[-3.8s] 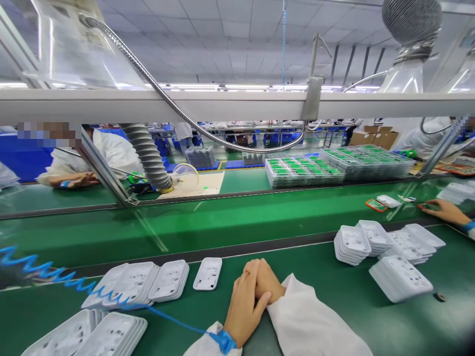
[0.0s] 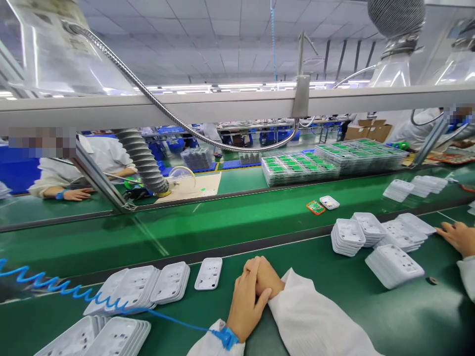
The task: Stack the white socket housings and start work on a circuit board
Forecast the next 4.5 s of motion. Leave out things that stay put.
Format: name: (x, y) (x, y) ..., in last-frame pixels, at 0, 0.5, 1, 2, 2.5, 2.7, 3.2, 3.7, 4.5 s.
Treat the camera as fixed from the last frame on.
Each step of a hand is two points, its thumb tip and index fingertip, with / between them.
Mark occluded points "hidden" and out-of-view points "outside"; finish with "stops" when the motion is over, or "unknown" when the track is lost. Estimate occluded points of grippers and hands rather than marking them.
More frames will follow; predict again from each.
single white socket housing: (209, 273) (209, 273) (209, 273) (209, 273) (209, 273) (203, 275) (215, 268) (171, 280) (171, 280)
left hand: (265, 287)/(259, 260) (265, 287)/(259, 259) (266, 287)/(259, 258) (265, 287)/(259, 258) (257, 281)/(250, 258) (233, 270)/(223, 254) (224, 270)/(211, 254) (82, 330)/(6, 311) (123, 279)/(96, 270)

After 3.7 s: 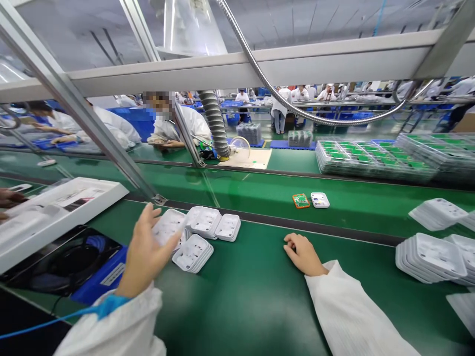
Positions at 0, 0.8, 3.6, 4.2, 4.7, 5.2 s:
stack of white socket housings: (436, 214) (436, 214) (436, 214) (333, 197) (286, 247) (192, 296)
left hand: (184, 232)/(153, 204) (199, 211)/(184, 200) (214, 253)/(191, 239) (271, 257)/(259, 233) (277, 276)/(275, 246) (193, 286)/(191, 263)
right hand: (287, 246)/(286, 243) (288, 246)/(285, 244) (294, 240)/(293, 232) (330, 208)/(342, 191) (293, 262)/(291, 234) (264, 288)/(259, 280)

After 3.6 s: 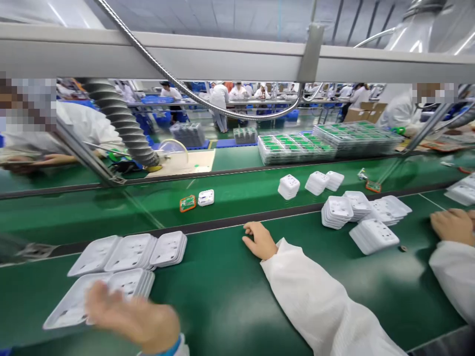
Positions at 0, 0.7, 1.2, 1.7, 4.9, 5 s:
stack of white socket housings: (289, 186) (275, 187) (237, 251) outside (24, 321) (24, 321)
stack of white socket housings: (316, 183) (316, 183) (316, 183) (316, 183) (162, 326) (148, 339)
white socket housing: hidden hidden (252, 198) (252, 198) (203, 208) (199, 208)
left hand: (141, 293)/(96, 292) (221, 264)/(204, 244) (231, 280)/(222, 252) (110, 354)/(107, 323) (168, 318)/(172, 310) (158, 327)/(162, 317)
right hand: (247, 237)/(244, 229) (274, 196)/(280, 179) (243, 260)/(240, 232) (217, 300)/(214, 294) (208, 212)/(215, 204) (208, 215)/(210, 206)

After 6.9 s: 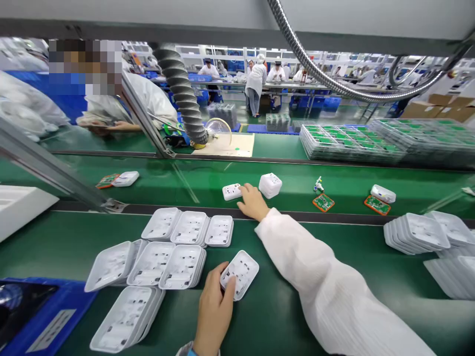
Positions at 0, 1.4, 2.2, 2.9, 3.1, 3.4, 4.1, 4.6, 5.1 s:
stack of white socket housings: (270, 185) (254, 187) (235, 300) (237, 276) (233, 274) (232, 274) (228, 275) (232, 274) (233, 274)
white socket housing with dark slots: (232, 192) (279, 258) stops
green circuit board in orange frame with wires: (323, 203) (323, 203) (323, 203) (323, 203) (323, 203) (261, 200) (326, 239) outside outside
left hand: (233, 275)/(229, 265) (233, 272)/(228, 264) (235, 301)/(230, 274) (239, 271)/(235, 257) (235, 271)/(231, 256) (224, 275)/(216, 258) (223, 273)/(218, 260) (223, 276)/(218, 257) (224, 283)/(217, 264)
right hand: (241, 202)/(240, 188) (252, 198)/(261, 177) (266, 312)/(257, 269) (251, 292)/(250, 264) (246, 290)/(246, 263) (256, 209)/(264, 199) (320, 249)/(320, 221) (331, 270)/(334, 243) (353, 288)/(352, 269)

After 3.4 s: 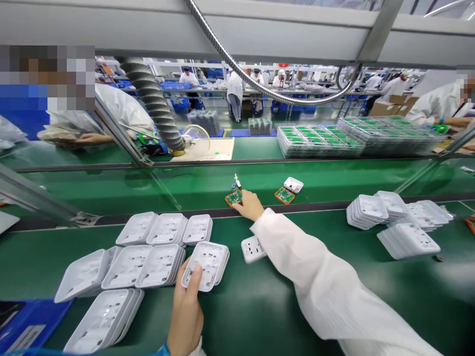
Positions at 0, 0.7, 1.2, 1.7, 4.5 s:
green circuit board in orange frame with wires: (235, 198) (285, 220) (367, 268) stops
left hand: (197, 265)/(192, 254) (198, 266)/(195, 257) (195, 266)/(193, 253) (197, 273)/(192, 258) (217, 252)/(217, 246)
right hand: (231, 207)/(239, 197) (289, 234)/(288, 210) (298, 250)/(300, 227) (317, 264)/(316, 248) unknown

